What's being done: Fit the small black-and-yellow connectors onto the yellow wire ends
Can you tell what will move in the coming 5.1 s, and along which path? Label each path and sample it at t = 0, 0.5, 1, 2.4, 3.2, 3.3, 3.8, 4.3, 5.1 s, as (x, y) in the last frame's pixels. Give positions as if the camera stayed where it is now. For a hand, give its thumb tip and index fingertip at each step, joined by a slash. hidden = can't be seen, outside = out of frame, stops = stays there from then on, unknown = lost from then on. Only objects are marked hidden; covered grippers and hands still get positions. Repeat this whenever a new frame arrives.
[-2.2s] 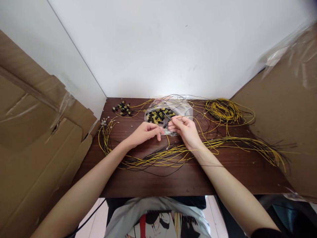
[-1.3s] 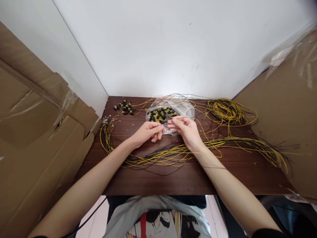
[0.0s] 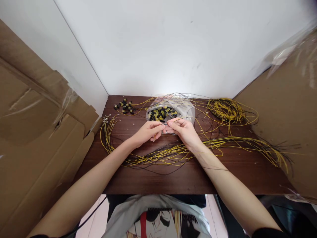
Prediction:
right hand: (169, 123)/(169, 123) (169, 121)/(169, 123) (170, 120)/(171, 121) (169, 121)/(170, 123) (170, 122)/(170, 121) (170, 122)/(171, 121) (173, 120)/(176, 118) (178, 117)/(180, 115) (171, 121)/(169, 116)

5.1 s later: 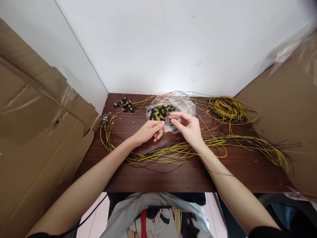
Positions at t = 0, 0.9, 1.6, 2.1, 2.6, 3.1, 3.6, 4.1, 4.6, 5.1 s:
yellow-and-black wire pair: (168, 120) (166, 124) (166, 125) (166, 124) (166, 125) (167, 128) (170, 133) stops
left hand: (166, 122)/(166, 133) (166, 124)/(164, 124) (166, 124)/(164, 124) (166, 125)/(165, 125) (167, 126)/(165, 125) (167, 129)/(165, 127) (169, 136)/(168, 134) (169, 135)/(168, 133) (170, 136)/(169, 132) (171, 137)/(172, 133)
right hand: (172, 120)/(169, 115) (166, 126)/(165, 126) (168, 125)/(165, 126) (167, 126)/(165, 128) (167, 125)/(165, 127) (175, 120)/(170, 118) (181, 122)/(174, 119) (178, 122)/(172, 123) (176, 123)/(171, 123) (175, 124)/(172, 123)

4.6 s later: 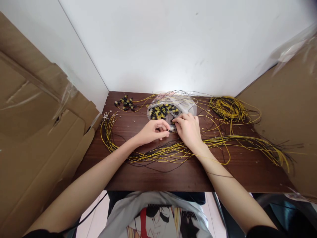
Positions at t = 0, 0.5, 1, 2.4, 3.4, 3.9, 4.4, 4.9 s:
left hand: (170, 135)/(170, 131) (171, 136)/(172, 132) (171, 132)/(173, 130) (168, 127)/(168, 124) (168, 128)/(165, 126) (169, 129)/(165, 128) (169, 129)/(165, 125) (168, 127)/(167, 123)
right hand: (177, 122)/(172, 122) (175, 123)/(172, 122) (176, 124)/(172, 123) (170, 122)/(168, 124) (167, 123)/(167, 126) (166, 125)/(166, 127) (168, 125)/(167, 125) (169, 124)/(168, 125)

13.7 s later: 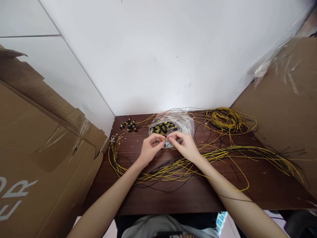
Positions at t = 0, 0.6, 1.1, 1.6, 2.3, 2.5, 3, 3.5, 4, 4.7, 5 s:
yellow-and-black wire pair: (167, 146) (167, 149) (166, 150) (165, 150) (167, 151) (167, 152) stops
small black connector housing: hidden hidden hidden (175, 136) (171, 138) (166, 140) (166, 141) stops
right hand: (170, 139)/(167, 139) (175, 138)/(170, 137) (174, 139)/(170, 136) (177, 139)/(175, 135) (172, 139)/(171, 138) (168, 142)/(167, 141) (168, 143)/(167, 143) stops

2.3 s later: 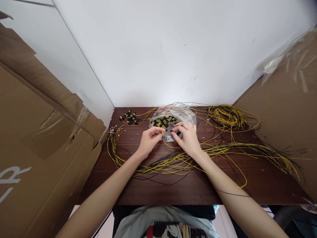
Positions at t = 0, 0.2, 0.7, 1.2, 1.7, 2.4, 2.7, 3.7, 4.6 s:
small black connector housing: (172, 132) (168, 133) stops
right hand: (173, 133)/(172, 132) (170, 135)/(168, 135) (169, 136)/(168, 137) (170, 137)/(168, 137) (170, 137)/(167, 138) (168, 138)/(167, 138) (168, 138)/(167, 138) (169, 137)/(167, 135) (170, 136)/(168, 134)

